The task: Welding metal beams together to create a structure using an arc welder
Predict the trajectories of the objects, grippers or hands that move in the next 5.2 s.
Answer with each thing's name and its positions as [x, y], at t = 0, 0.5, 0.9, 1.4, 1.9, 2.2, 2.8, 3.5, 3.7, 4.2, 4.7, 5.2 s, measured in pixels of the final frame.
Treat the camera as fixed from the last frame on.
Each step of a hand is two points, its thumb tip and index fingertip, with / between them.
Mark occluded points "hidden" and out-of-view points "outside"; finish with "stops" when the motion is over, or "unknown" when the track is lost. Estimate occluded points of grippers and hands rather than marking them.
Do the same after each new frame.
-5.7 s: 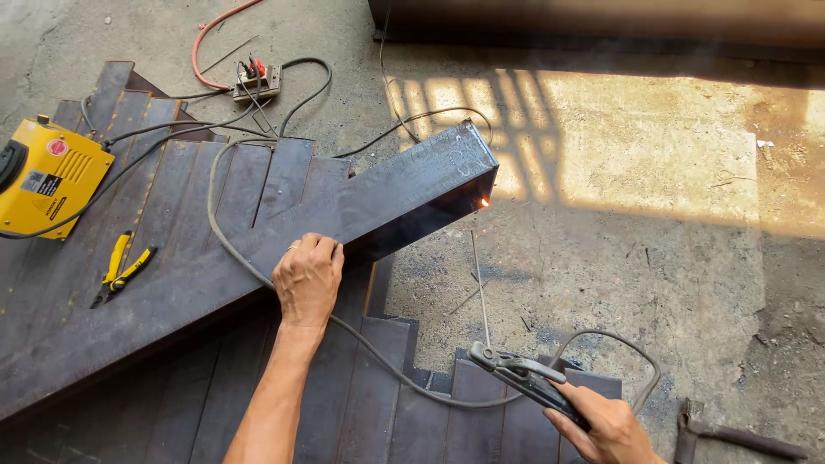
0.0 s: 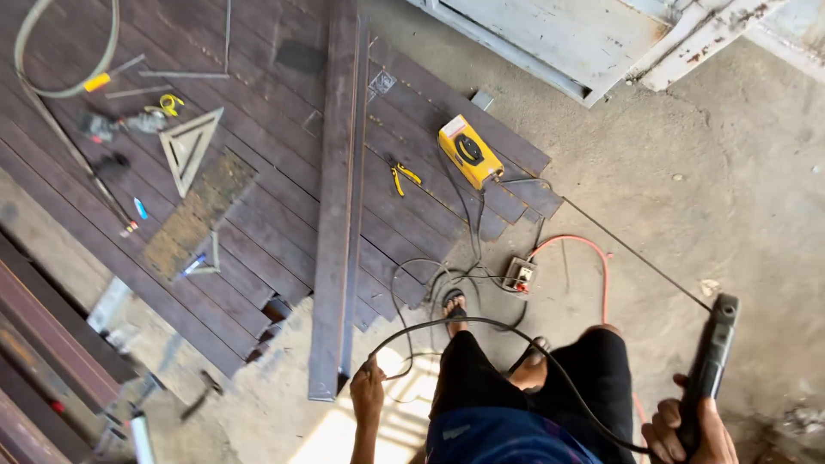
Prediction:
electrode holder with welding rod: [710, 363] [815, 257] [791, 234] [623, 325] [480, 379] [423, 355] [410, 339] [406, 342] [406, 338] [400, 350] [395, 346] [390, 348]
black welding cable: [490, 322] [544, 355] [621, 392] [528, 396] [511, 412] [466, 381] [441, 378] [437, 395] stops
left hand: [373, 358]/[385, 375] [450, 453]/[446, 448] outside outside outside [454, 445]/[443, 445] [402, 392]/[405, 389] [359, 396]/[350, 394] [332, 387]/[328, 379] [329, 367]/[329, 356] [331, 370]/[329, 355] [341, 380]/[337, 363]
right hand: [708, 395]/[676, 374] outside/[795, 288] [818, 268]/[783, 263] [657, 359]/[634, 348] [515, 400]/[508, 391] [444, 365]/[447, 361] [426, 346]/[426, 346] [421, 348]/[422, 352] [422, 343]/[420, 345] [418, 356]/[414, 354] [412, 351]/[407, 350] [406, 350]/[405, 352]

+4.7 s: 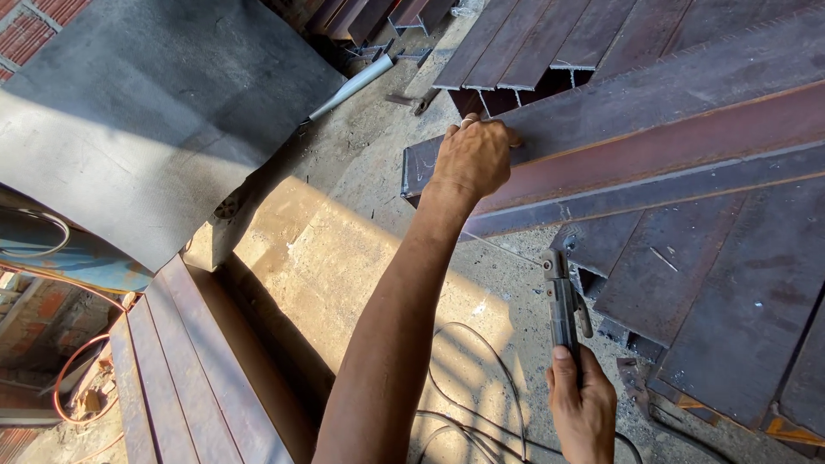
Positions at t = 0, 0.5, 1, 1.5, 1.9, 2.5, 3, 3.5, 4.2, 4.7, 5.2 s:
electrode holder with welding rod: [562, 307] [558, 291] [553, 288] [550, 287] [538, 296] [552, 301] [539, 300] stops
left hand: [489, 148]/[519, 144] [469, 170]/[507, 158] [475, 185]/[505, 163] [476, 347]/[482, 334] [527, 338]/[542, 344] [540, 348]/[552, 336] [532, 346]/[542, 333] [525, 343]/[536, 331] [524, 344]/[535, 332] [528, 350]/[537, 337] [529, 349]/[539, 334]
right hand: [561, 353]/[553, 343] [562, 335]/[551, 337] [559, 335]/[553, 331] [555, 335]/[556, 322] [541, 348]/[543, 333] [554, 356]/[552, 338] [543, 353]/[540, 338] [533, 351]/[530, 337] stops

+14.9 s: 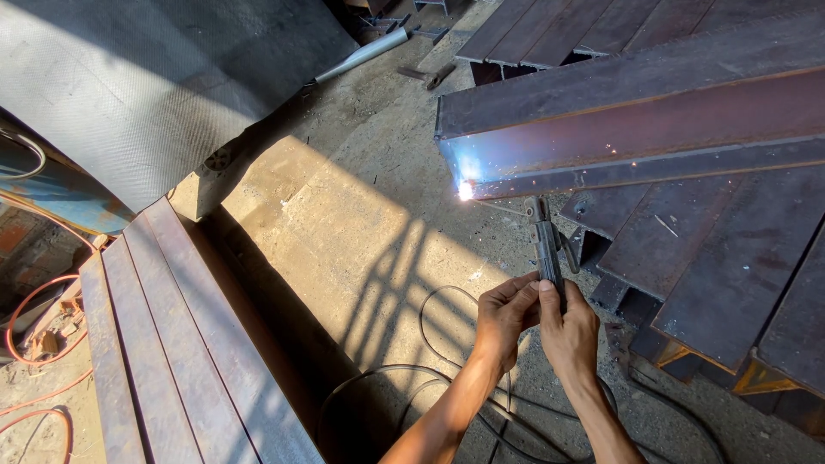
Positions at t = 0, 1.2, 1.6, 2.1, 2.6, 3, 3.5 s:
electrode holder with welding rod: [547, 242] [545, 244] [544, 244] [567, 252] [576, 276] [583, 283] [607, 296]
left hand: [539, 284]/[544, 275] [536, 285]/[541, 276] [536, 285]/[540, 277] [550, 293]/[560, 285] [553, 304]/[566, 302] [556, 313]/[566, 313] [557, 349]/[570, 355]
right hand: [546, 285]/[541, 279] [544, 285]/[539, 282] [543, 285]/[539, 280] [562, 302]/[553, 296] [570, 325]/[560, 316] [575, 332]/[560, 331] [580, 344]/[575, 333]

